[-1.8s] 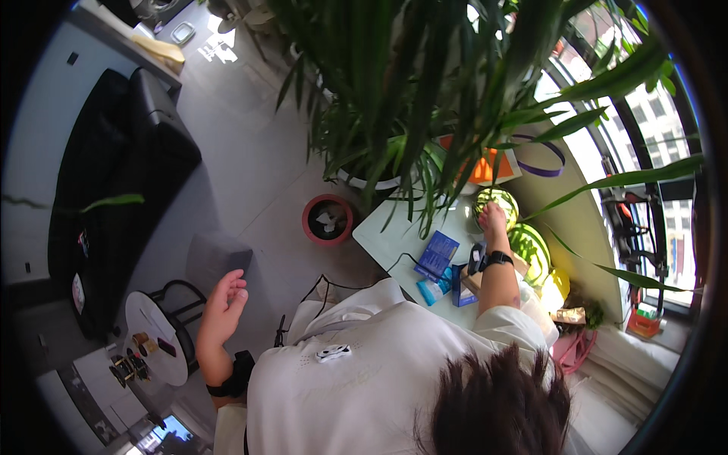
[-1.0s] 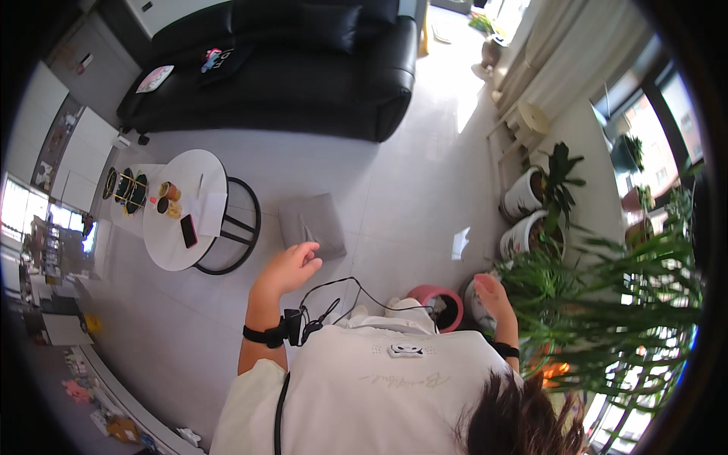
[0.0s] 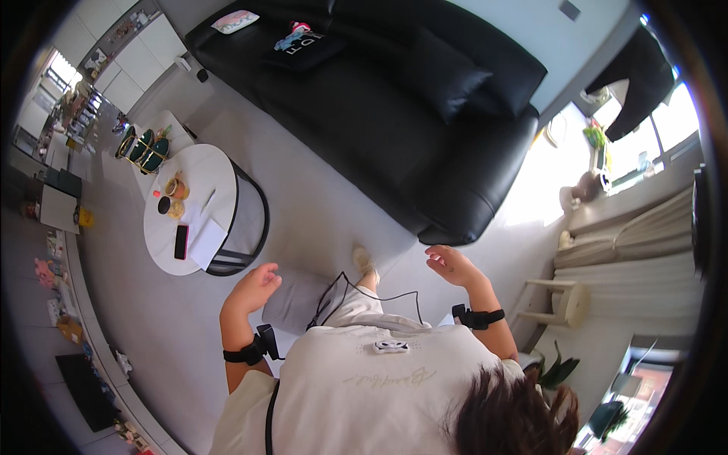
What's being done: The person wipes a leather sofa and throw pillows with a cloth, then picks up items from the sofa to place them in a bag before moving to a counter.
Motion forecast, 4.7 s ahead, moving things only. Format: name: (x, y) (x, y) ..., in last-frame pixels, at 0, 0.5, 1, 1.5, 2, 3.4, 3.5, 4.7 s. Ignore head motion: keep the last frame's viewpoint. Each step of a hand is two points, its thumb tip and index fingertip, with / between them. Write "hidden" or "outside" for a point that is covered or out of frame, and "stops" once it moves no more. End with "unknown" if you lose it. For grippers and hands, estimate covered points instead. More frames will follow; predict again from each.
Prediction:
blue cloth: (289, 42) (289, 42) (289, 42) (289, 42) (289, 42) outside outside (430, 6)
left hand: (278, 281)/(273, 267) (266, 166)/(263, 162) (219, 104)/(218, 104) (201, 78)/(201, 78) (212, 51)/(215, 53) outside outside (239, 7)/(242, 10)
right hand: (431, 263)/(430, 256) (423, 151)/(424, 148) (333, 73)/(334, 71) (311, 59)/(315, 60) (310, 65)/(315, 66) outside outside (425, 0)/(430, 5)

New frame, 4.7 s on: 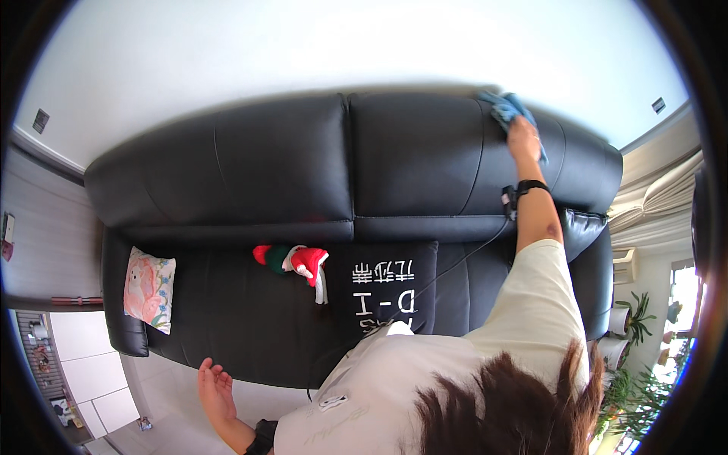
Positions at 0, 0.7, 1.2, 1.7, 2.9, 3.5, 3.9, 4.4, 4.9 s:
blue cloth: (508, 114) (229, 129) (342, 151) (260, 128) (262, 211) (346, 134) (351, 204) (356, 281) (356, 281)
left hand: (205, 371)/(208, 362) (219, 402)/(220, 394) (222, 392)/(224, 383) (233, 415)/(232, 406) (238, 395)/(238, 386) (242, 365)/(243, 357) (243, 381)/(243, 373) (253, 413)/(252, 405) (267, 430)/(268, 424)
right hand: (524, 123)/(525, 124) (220, 161)/(214, 153) (353, 186)/(340, 172) (253, 168)/(241, 155) (289, 224)/(282, 224) (341, 160)/(347, 140) (352, 224)/(353, 206) (339, 294)/(338, 281) (306, 274)/(316, 247)

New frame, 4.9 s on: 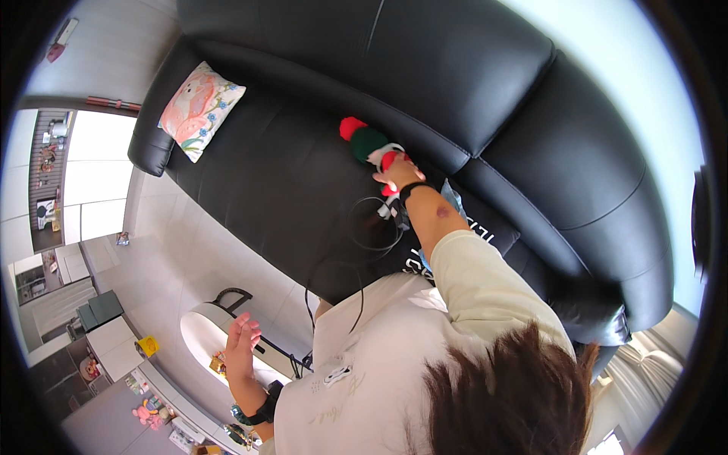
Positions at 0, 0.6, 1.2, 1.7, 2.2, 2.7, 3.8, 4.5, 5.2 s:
blue cloth: (452, 202) (452, 202) (452, 202) (452, 202) (449, 231) (599, 135) (450, 168) (374, 112) (363, 75)
knitted doll with red dress and green hat: (381, 156) (462, 82) (555, 34) (573, 45) stops
left hand: (245, 323)/(248, 315) (251, 281)/(255, 269) (260, 260)/(264, 249) (260, 256)/(266, 247) (268, 241)/(274, 233) (274, 246)/(280, 238) (252, 289)/(256, 283) (248, 324)/(251, 317) (249, 324)/(253, 318)
right hand: (381, 176)/(406, 156) (478, 114)/(492, 89) (564, 48)/(577, 49) (577, 108)/(586, 105) (445, 218)/(443, 215) (570, 134)/(577, 119) (460, 169)/(454, 167) (385, 123)/(385, 122) (382, 91)/(372, 85)

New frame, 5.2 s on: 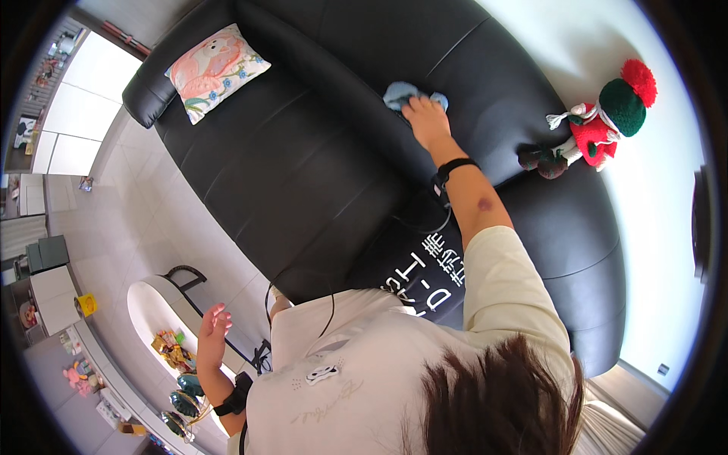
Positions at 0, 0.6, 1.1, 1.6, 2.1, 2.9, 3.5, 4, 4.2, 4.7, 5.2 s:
blue cloth: (408, 97) (423, 17) (414, 194) (463, 239) (402, 268) (480, 316) (320, 138) (418, 206) (428, 226) (445, 241) (393, 378)
black pillow with white lettering: (419, 268) (419, 268) (419, 268) (420, 269) (389, 295) (327, 284) (313, 296) (328, 292) stops
left hand: (222, 314)/(225, 307) (221, 320)/(223, 314) (223, 327)/(223, 324) (237, 281)/(238, 272) (260, 276)/(264, 254) (319, 275)/(305, 225) (325, 281)/(308, 229) (325, 279)/(307, 229) unknown
right hand: (413, 116)/(405, 107) (429, 26)/(418, 10) (414, 205)/(409, 199) (453, 254)/(472, 237) (397, 288)/(417, 278) (482, 312)/(495, 316) (327, 151)/(325, 144) (425, 227)/(427, 212) (434, 244)/(437, 230) (449, 258)/(448, 243) (377, 381)/(392, 379)

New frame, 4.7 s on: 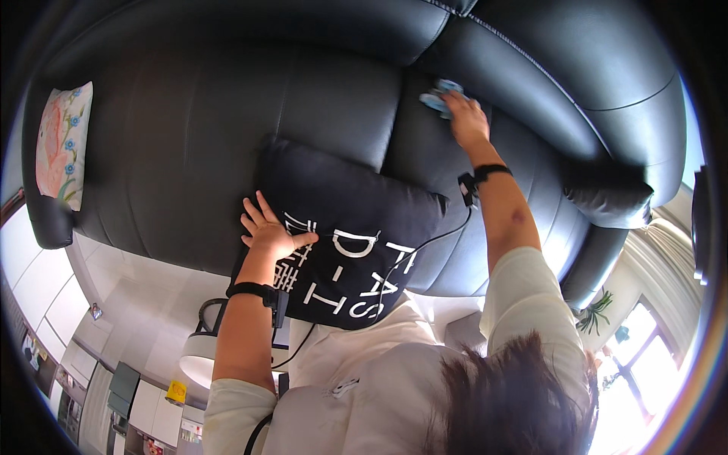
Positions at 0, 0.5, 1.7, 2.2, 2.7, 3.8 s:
blue cloth: (441, 97) (465, 280) (376, 285) (437, 299) (449, 295) (492, 155)
black pillow with white lettering: (339, 239) (337, 235) (320, 265) (353, 308) (350, 303) (445, 54)
left hand: (315, 239)/(255, 193) (309, 230)/(251, 186) (283, 292)/(265, 263) (333, 330)/(336, 316) (283, 360)/(278, 322) (166, 314)/(169, 286)
right hand: (458, 115)/(445, 97) (450, 292)/(464, 281) (368, 283)/(395, 248) (424, 297)/(438, 253) (444, 282)/(466, 258) (510, 140)/(521, 123)

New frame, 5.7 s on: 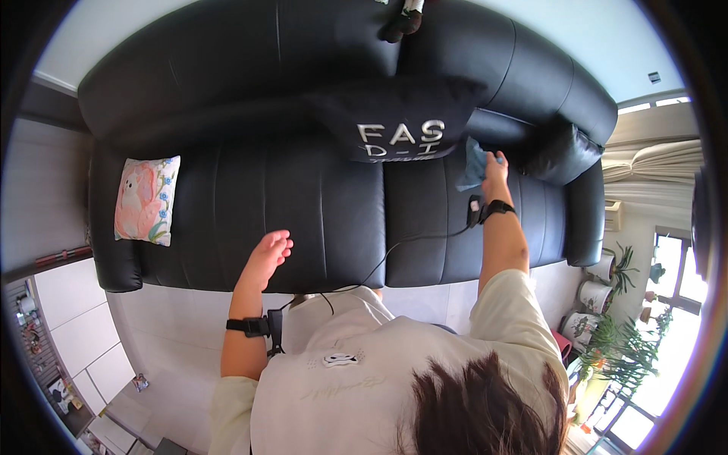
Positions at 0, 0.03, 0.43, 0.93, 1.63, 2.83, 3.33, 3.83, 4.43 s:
blue cloth: (473, 165) (472, 168) (415, 155) (410, 153) (313, 141) (212, 183) (264, 182) (251, 213) (230, 296)
black pillow with white lettering: (398, 121) (399, 125) (424, 111) (402, 116) (393, 126) stops
left hand: (280, 245)/(285, 240) (281, 248)/(286, 243) (260, 266)/(264, 260) (245, 271)/(249, 267) (225, 254)/(196, 239) (227, 252)/(198, 238) unknown
right hand: (481, 148)/(491, 145) (474, 147)/(485, 143) (407, 146)/(400, 119) (409, 141)/(429, 115) (301, 149)/(312, 146) (225, 188)/(218, 184) (272, 205)/(271, 196) (264, 210)/(255, 197) (240, 294)/(237, 296)

